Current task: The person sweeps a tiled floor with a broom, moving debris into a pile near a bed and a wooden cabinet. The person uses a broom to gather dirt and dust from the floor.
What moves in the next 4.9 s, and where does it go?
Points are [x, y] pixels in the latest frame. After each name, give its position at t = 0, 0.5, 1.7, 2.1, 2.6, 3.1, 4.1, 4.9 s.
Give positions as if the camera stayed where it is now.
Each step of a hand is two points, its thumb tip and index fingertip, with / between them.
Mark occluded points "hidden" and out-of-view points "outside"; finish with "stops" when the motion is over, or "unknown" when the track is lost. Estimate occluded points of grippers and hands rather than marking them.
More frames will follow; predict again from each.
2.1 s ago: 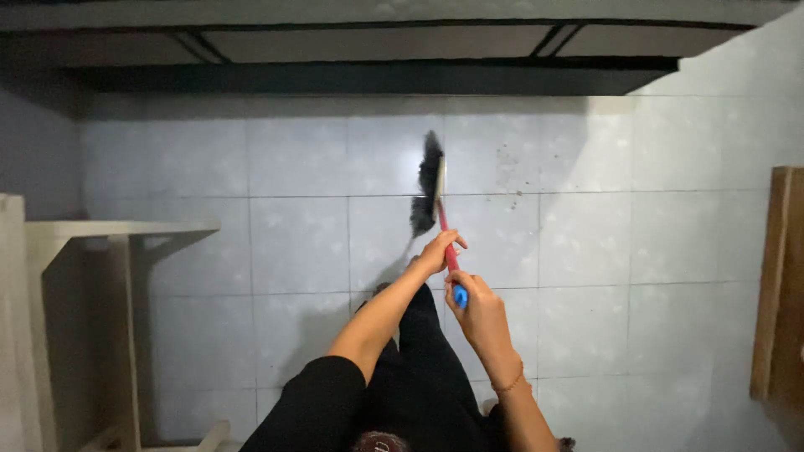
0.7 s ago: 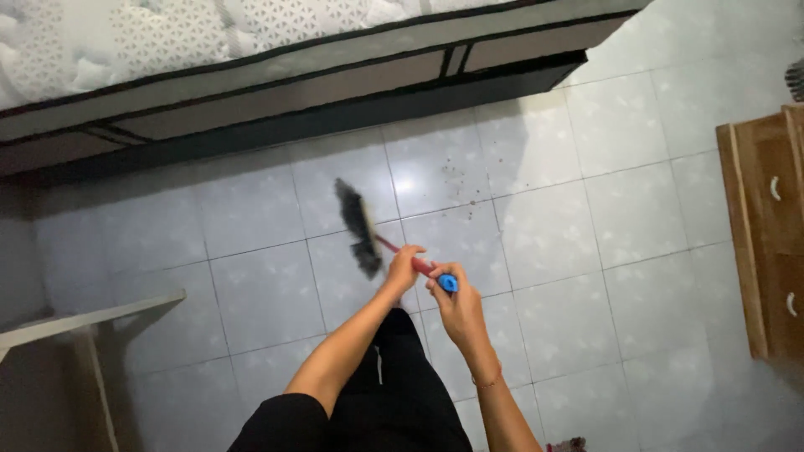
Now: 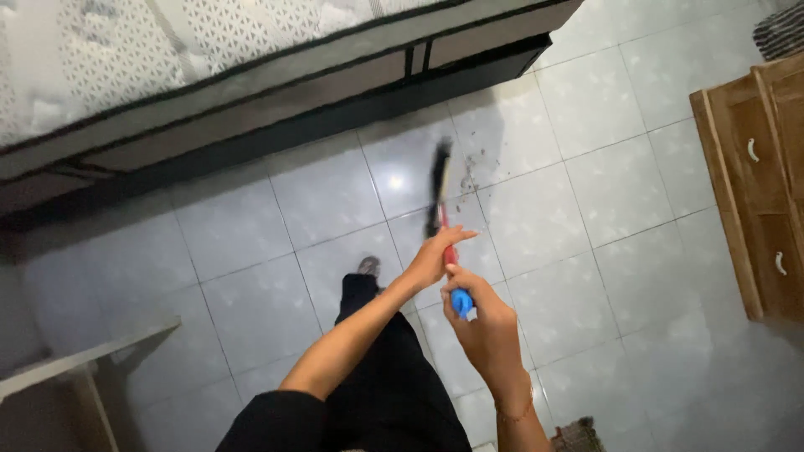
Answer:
broom with red handle and black bristles: [443, 218] [327, 219] [504, 139] [498, 148] [438, 181] [521, 165] [511, 221] [587, 183]
left hand: [451, 254]/[474, 234] [364, 239]/[372, 221] [494, 195]/[517, 184] [488, 207]/[516, 185] [447, 225]/[466, 216] [518, 207]/[529, 203] [512, 261]/[521, 259] [559, 234]/[569, 232]
right hand: [446, 295]/[446, 286] [372, 238]/[371, 235] [521, 152]/[518, 153] [536, 180]/[537, 172] [489, 204]/[486, 198] [551, 193]/[548, 185] [579, 231]/[578, 230] [628, 220]/[636, 218]

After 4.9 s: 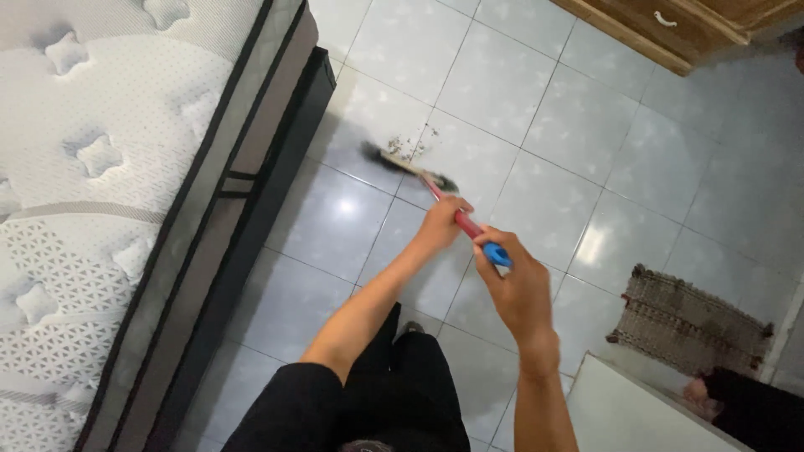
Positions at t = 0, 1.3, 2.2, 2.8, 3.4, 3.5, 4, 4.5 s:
broom with red handle and black bristles: [435, 192] [435, 163] [462, 242] [535, 247] [635, 298] [609, 280] [581, 246] [716, 345]
left hand: [464, 219]/[470, 211] [461, 188]/[467, 182] [484, 262]/[496, 259] [551, 268]/[570, 260] [624, 307]/[622, 304] [609, 299]/[609, 297] [574, 255]/[582, 255] [704, 327]/[709, 320]
right hand: [474, 249]/[478, 242] [468, 229]/[470, 222] [504, 279]/[507, 278] [644, 315]/[644, 316] [644, 328]/[642, 324] [663, 327]/[660, 324] [704, 316]/[709, 318] [769, 337]/[761, 329]

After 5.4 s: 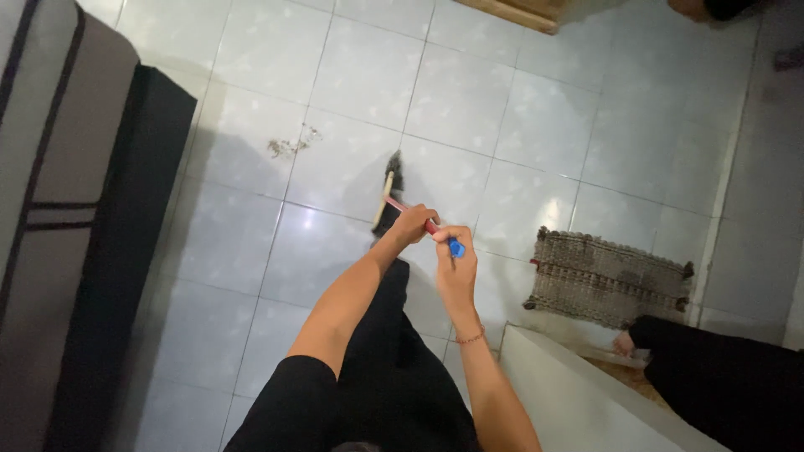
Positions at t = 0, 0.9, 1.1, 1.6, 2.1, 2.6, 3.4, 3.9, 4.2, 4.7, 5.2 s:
broom with red handle and black bristles: [398, 206] [544, 156] [531, 142] [431, 100] [456, 101] [442, 138] [414, 102] [416, 91] [466, 32] outside [501, 12]
left hand: [431, 227]/[439, 220] [548, 171]/[555, 172] [530, 160]/[535, 157] [470, 137]/[465, 132] [496, 141]/[496, 128] [474, 170]/[478, 160] [449, 139]/[456, 126] [441, 125]/[447, 113] [491, 69]/[495, 55] [588, 15]/[586, 21] [533, 43]/[525, 42]
right hand: [442, 239]/[439, 239] [538, 131]/[535, 127] [493, 143]/[489, 140] [471, 69]/[467, 70] [557, 47]/[558, 46] [501, 95]/[493, 95] [488, 57]/[486, 53] [498, 55]/[490, 59] outside [554, 7]/[560, 14] outside

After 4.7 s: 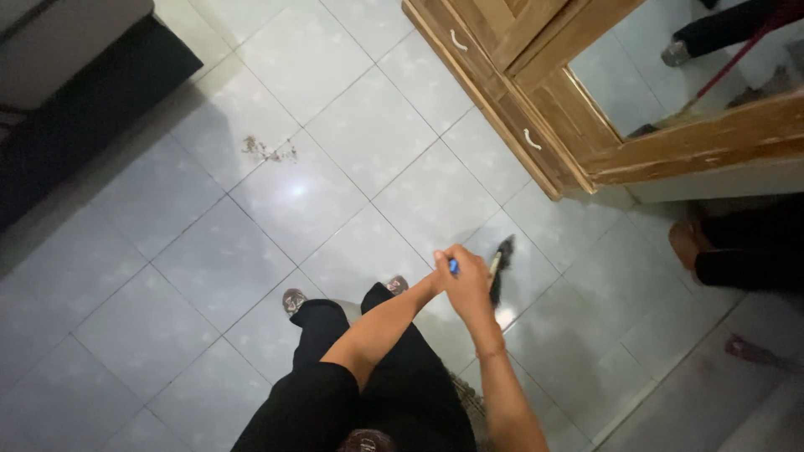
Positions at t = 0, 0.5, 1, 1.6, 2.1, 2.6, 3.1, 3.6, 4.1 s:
broom with red handle and black bristles: [492, 267] [416, 212] [435, 207] [405, 212] [383, 188] [448, 220] [375, 188] [499, 177] [472, 141]
left hand: [485, 266]/[484, 267] [458, 239]/[454, 231] [469, 231]/[479, 217] [437, 228]/[448, 224] [420, 209]/[433, 194] [470, 248]/[475, 241] [408, 208]/[412, 200] [530, 222]/[543, 208] [499, 182]/[495, 181]
right hand: [435, 254]/[441, 261] [478, 223]/[469, 240] [521, 224]/[503, 245] [456, 220]/[450, 231] [467, 215]/[456, 227] [451, 231]/[462, 252] [431, 227]/[433, 246] [530, 195]/[529, 213] [484, 151]/[494, 172]

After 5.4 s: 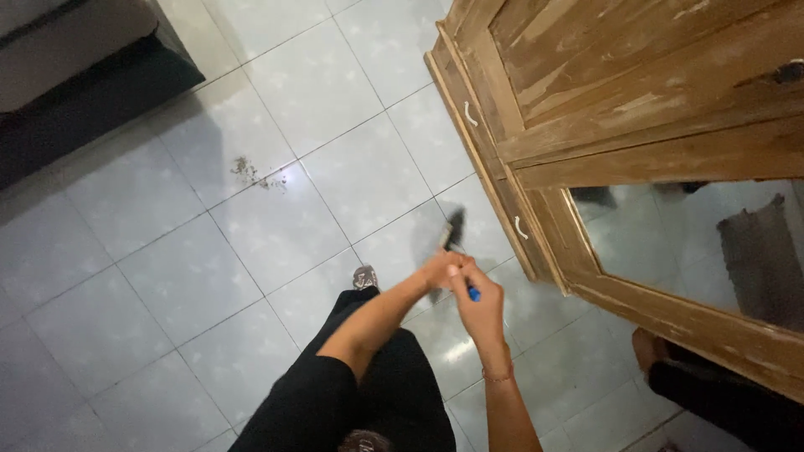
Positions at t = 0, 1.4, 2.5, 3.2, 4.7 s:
broom with red handle and black bristles: [448, 245] [452, 159] [459, 138] [407, 258] [344, 288]
left hand: [475, 274]/[470, 277] [480, 182]/[482, 162] [484, 144]/[487, 130] [448, 232]/[442, 217] [389, 253]/[390, 241]
right hand: [452, 271]/[456, 287] [550, 180]/[544, 203] [532, 160]/[531, 159] [481, 221]/[480, 219] [410, 367]/[425, 352]

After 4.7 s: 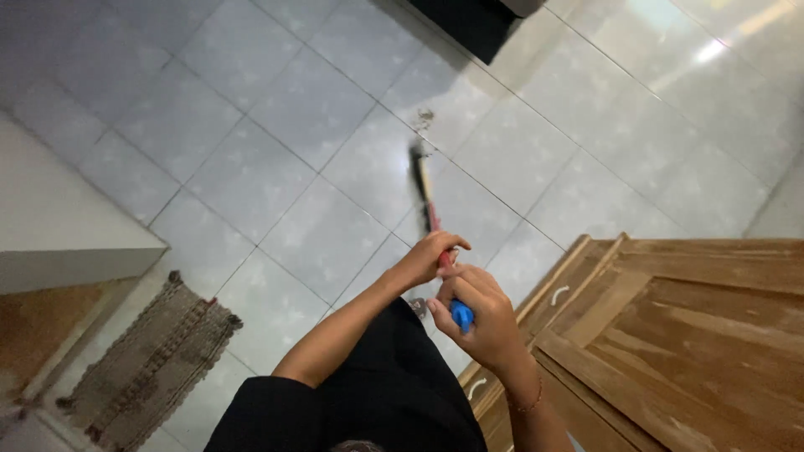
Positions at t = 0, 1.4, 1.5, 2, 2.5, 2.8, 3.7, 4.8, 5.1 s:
broom with red handle and black bristles: [433, 222] [334, 233] [346, 224] [341, 196] [228, 239] [239, 247] [356, 170] [260, 229] [309, 193]
left hand: [456, 255]/[468, 251] [386, 242]/[386, 235] [399, 241]/[398, 229] [389, 234]/[395, 211] [288, 262]/[300, 240] [287, 271]/[295, 251] [379, 209]/[390, 194] [312, 236]/[305, 230] [350, 210]/[349, 204]
right hand: [425, 299]/[441, 308] [352, 250]/[366, 261] [354, 247]/[369, 260] [320, 245]/[334, 252] [252, 254]/[273, 267] [254, 276]/[270, 282] [301, 223]/[319, 238] [289, 246]/[293, 244] [313, 212]/[321, 219]

